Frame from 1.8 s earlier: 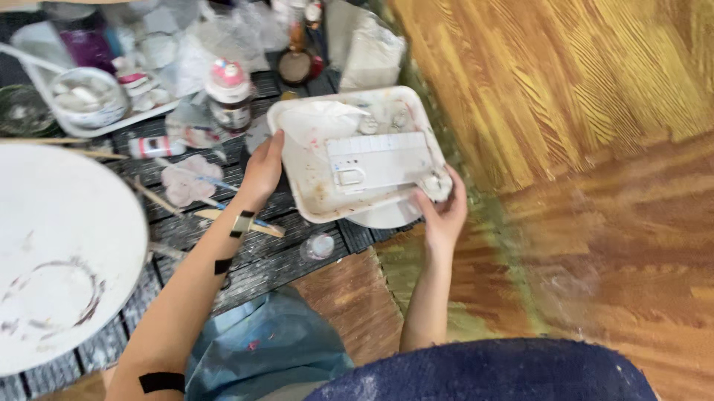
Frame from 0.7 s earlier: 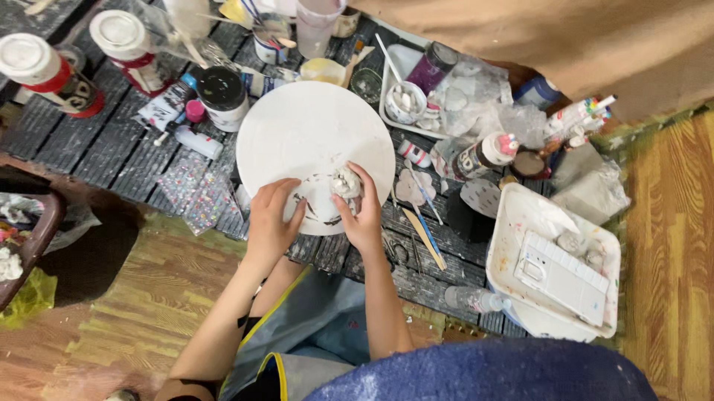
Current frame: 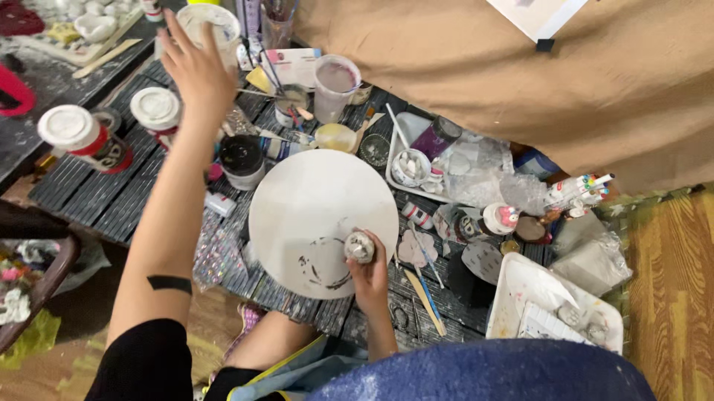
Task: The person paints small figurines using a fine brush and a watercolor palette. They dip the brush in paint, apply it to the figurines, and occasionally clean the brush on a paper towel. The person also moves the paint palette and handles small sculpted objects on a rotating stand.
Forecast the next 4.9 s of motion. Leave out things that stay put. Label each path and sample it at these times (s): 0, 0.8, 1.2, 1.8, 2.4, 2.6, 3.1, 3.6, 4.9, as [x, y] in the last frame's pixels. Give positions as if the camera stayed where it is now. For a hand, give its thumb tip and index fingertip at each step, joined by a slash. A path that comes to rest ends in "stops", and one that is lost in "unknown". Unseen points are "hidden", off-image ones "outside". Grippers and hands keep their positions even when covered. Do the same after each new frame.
clay-smeared translucent plastic cup: [209, 42] [317, 203] [307, 226] [305, 222] [306, 216] stops
left hand: [231, 69]/[203, 31] [309, 214]/[293, 182] [304, 253]/[264, 200] [305, 268]/[254, 229] [351, 270]/[351, 259] stops
right hand: [350, 259]/[364, 233] [364, 251]/[378, 224] [365, 254]/[374, 227] [356, 259]/[370, 231] [380, 261]/[378, 229] [378, 261]/[378, 229] [376, 252]/[375, 229] stops

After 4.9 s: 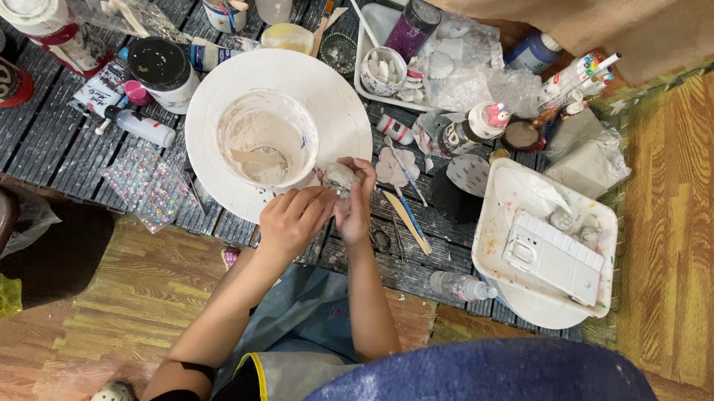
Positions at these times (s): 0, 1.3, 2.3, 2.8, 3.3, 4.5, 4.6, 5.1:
grey sculpted clay lump: [339, 177] [344, 181] [338, 180] [345, 185] [345, 192] [351, 199] stops
thin metal sculpting tool: [398, 236] [398, 236] [398, 236] [398, 236] hidden [386, 225] stops
left hand: [329, 201]/[327, 192] [279, 214]/[268, 213] [283, 231]/[281, 219] [343, 209]/[337, 164] [350, 213]/[336, 170] [357, 219]/[347, 177] stops
right hand: [358, 182]/[356, 159] [365, 183]/[362, 162] [361, 179]/[349, 160] [367, 183]/[349, 165] [402, 231]/[408, 221] [387, 227]/[398, 226] [380, 226]/[396, 227] [376, 224]/[395, 228]

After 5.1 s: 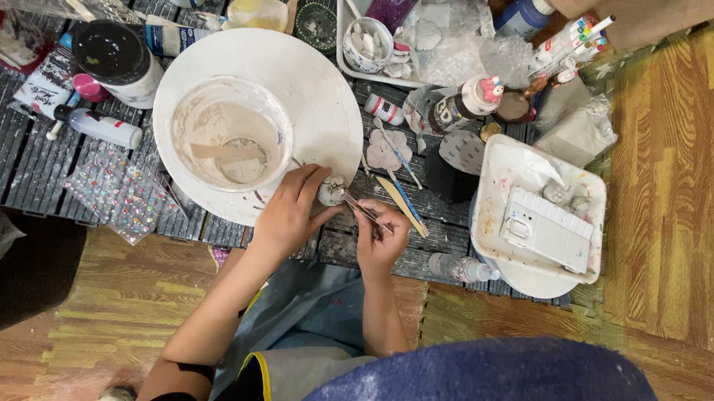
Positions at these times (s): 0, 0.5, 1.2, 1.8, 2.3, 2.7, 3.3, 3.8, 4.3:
grey sculpted clay lump: [330, 192] [332, 192] [329, 191] [330, 194] [331, 194] [332, 195] [333, 196] [329, 197] [326, 205]
left hand: [338, 212]/[324, 168] [337, 212]/[326, 170] [337, 205]/[325, 172] [334, 210]/[329, 175] [335, 210]/[330, 176] [335, 211]/[331, 176] [336, 211]/[331, 176] [334, 211]/[320, 180] [332, 216]/[329, 183]
right hand: [360, 213]/[380, 217] [365, 210]/[381, 217] [361, 212]/[381, 219] [362, 209]/[382, 210] [364, 212]/[385, 213] [364, 209]/[385, 211] [368, 208]/[388, 209] [385, 215]/[385, 213] [354, 214]/[356, 204]

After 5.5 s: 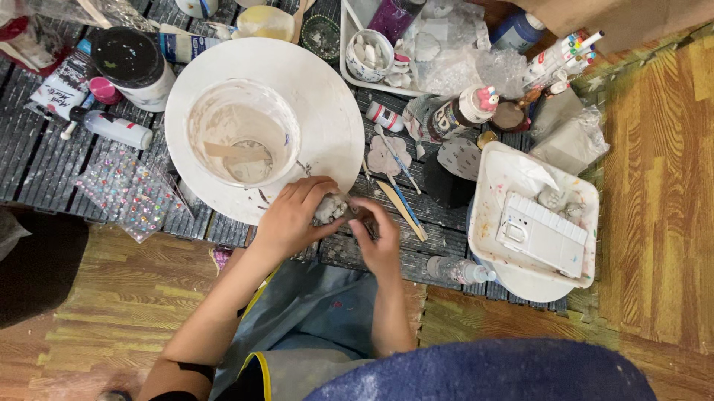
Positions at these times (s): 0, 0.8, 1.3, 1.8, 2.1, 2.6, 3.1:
grey sculpted clay lump: [329, 208] [163, 216] [185, 205] [190, 151] [168, 166] stops
clay-smeared translucent plastic cup: [243, 134] [243, 134] [243, 134] [266, 197] [269, 202] [271, 201] [310, 184]
small grey clay fragment: hidden [346, 147] [257, 173] [273, 202] [269, 213] [284, 213] [294, 196]
left hand: [338, 221]/[332, 187] [212, 201]/[165, 190] [227, 187]/[187, 176] [222, 150]/[208, 125] [263, 222]/[238, 162] [265, 217]/[243, 168] [296, 225]/[276, 165]
right hand: [353, 218]/[356, 205] [340, 150]/[353, 145] [263, 177]/[256, 162] [274, 206]/[268, 194] [261, 223]/[263, 202] [279, 220]/[281, 200] [318, 215]/[299, 190]

